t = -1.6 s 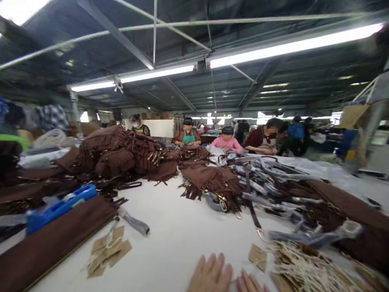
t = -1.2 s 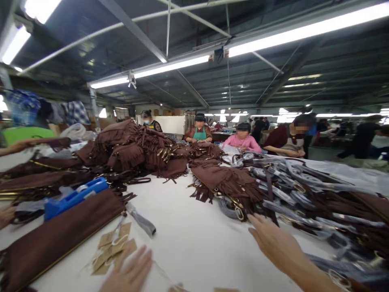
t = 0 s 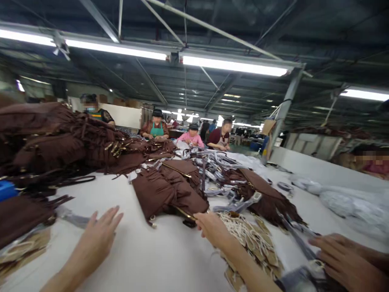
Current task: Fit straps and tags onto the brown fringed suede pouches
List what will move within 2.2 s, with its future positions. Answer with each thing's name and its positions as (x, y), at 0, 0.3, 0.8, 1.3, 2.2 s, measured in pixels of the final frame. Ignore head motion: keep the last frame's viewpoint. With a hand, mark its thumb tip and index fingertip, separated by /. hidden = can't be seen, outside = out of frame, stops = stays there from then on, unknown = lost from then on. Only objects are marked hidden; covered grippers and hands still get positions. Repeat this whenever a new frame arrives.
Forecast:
brown fringed suede pouch: (165, 195) (165, 195) (130, 231) (146, 235) (142, 242)
left hand: (105, 232)/(118, 219) (141, 212)/(153, 207) (156, 249)/(156, 252) (120, 274)/(130, 252) (88, 289)/(111, 279)
right hand: (197, 219)/(193, 222) (197, 224)/(188, 216) (190, 212)/(187, 214) (199, 224)/(193, 227) outside

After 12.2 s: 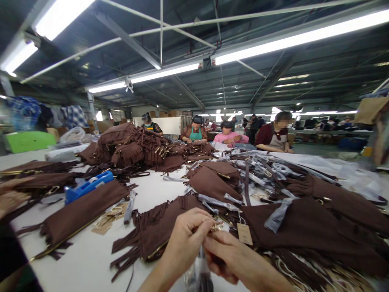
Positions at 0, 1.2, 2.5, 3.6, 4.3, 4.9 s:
brown fringed suede pouch: (163, 227) (163, 227) (163, 227) (174, 227) stops
coiled strap in plastic wrap: (199, 274) outside (193, 288) (191, 289) (187, 282) (181, 278)
left hand: (211, 217)/(218, 230) (224, 260)/(226, 273) (206, 220)/(212, 212) (161, 223)/(163, 225) (158, 224)/(161, 221) (156, 227)/(163, 227)
right hand: (200, 236)/(210, 258) (235, 251)/(231, 241) (201, 227)/(201, 230) (168, 234)/(166, 243) (160, 241)/(161, 244) (156, 236)/(163, 242)

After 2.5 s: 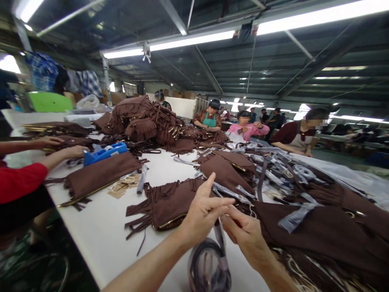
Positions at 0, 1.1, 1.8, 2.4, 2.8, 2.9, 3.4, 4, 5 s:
brown fringed suede pouch: (173, 204) (186, 205) (183, 204) (186, 205) (183, 204) (182, 204) (184, 205) (182, 202) (179, 207)
coiled strap in plastic wrap: (208, 266) (199, 253) (193, 248) (189, 247) (187, 247) (187, 247) (188, 246) (189, 249) (180, 249)
left hand: (229, 208)/(236, 201) (173, 200)/(175, 201) (170, 199)/(173, 197) (168, 202)/(175, 203) (168, 215)/(173, 212) (168, 211)/(171, 211) (168, 211)/(172, 210) (179, 205)/(181, 216) (183, 208)/(183, 218)
right hand: (222, 213)/(218, 215) (180, 210)/(178, 218) (172, 215)/(173, 218) (168, 210)/(174, 217) (170, 207)/(178, 216) (173, 208)/(179, 216) (172, 213)/(174, 219) (187, 197)/(185, 208) (194, 187)/(190, 192)

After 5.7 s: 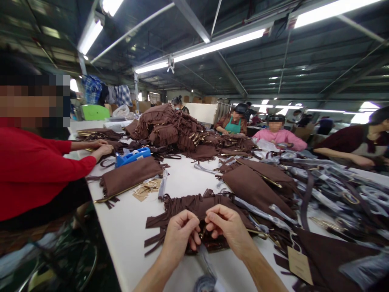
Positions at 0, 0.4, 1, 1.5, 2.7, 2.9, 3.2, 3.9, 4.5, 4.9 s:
brown fringed suede pouch: (201, 216) (200, 216) (198, 217) (197, 216) (213, 228) (213, 228) (200, 228) (203, 228) (196, 224) (192, 221)
coiled strap in plastic wrap: (206, 281) (210, 283) (208, 283) (205, 279) (212, 279) (212, 279) (212, 279) (191, 272) hidden hidden
left hand: (200, 218)/(198, 229) (199, 223)/(201, 231) (195, 225)/(197, 236) (196, 223)/(199, 233) (191, 207)/(192, 216) (188, 198)/(187, 206) (174, 231)/(180, 212) (168, 218)/(173, 222) (141, 251)/(163, 232) (206, 254)/(228, 248)
right hand: (206, 213)/(207, 217) (203, 219)/(200, 224) (201, 222)/(202, 237) (201, 221)/(200, 226) (260, 200)/(257, 207) (257, 207)/(256, 216) (246, 230)/(252, 236) outside/(192, 269) (234, 248)/(228, 245) (280, 251)/(259, 239)

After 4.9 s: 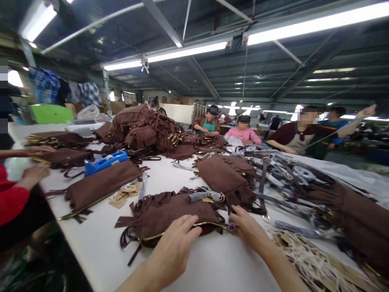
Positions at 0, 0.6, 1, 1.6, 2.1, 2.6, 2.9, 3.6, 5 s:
brown fringed suede pouch: (173, 217) (174, 221) (167, 222) (162, 220) (159, 221) (170, 222) (170, 194) (119, 181) (119, 181)
brown fringed suede pouch: (224, 176) (224, 176) (224, 176) (224, 176) (224, 176) (224, 176) (224, 176) (221, 172) (190, 212)
left hand: (185, 243)/(203, 232) (223, 234)/(227, 230) (216, 224)/(215, 221) (183, 223)/(188, 222) (186, 223)/(187, 223) (137, 232)/(152, 212) (153, 187)/(158, 189) (167, 206)/(175, 201) (225, 261)/(221, 252)
right hand: (243, 225)/(229, 220) (229, 214)/(224, 223) (217, 226)/(214, 229) (219, 222)/(220, 224) (217, 221)/(219, 223) (214, 248)/(210, 244) (228, 231)/(220, 226) (213, 186)/(212, 185) (235, 244)/(224, 232)

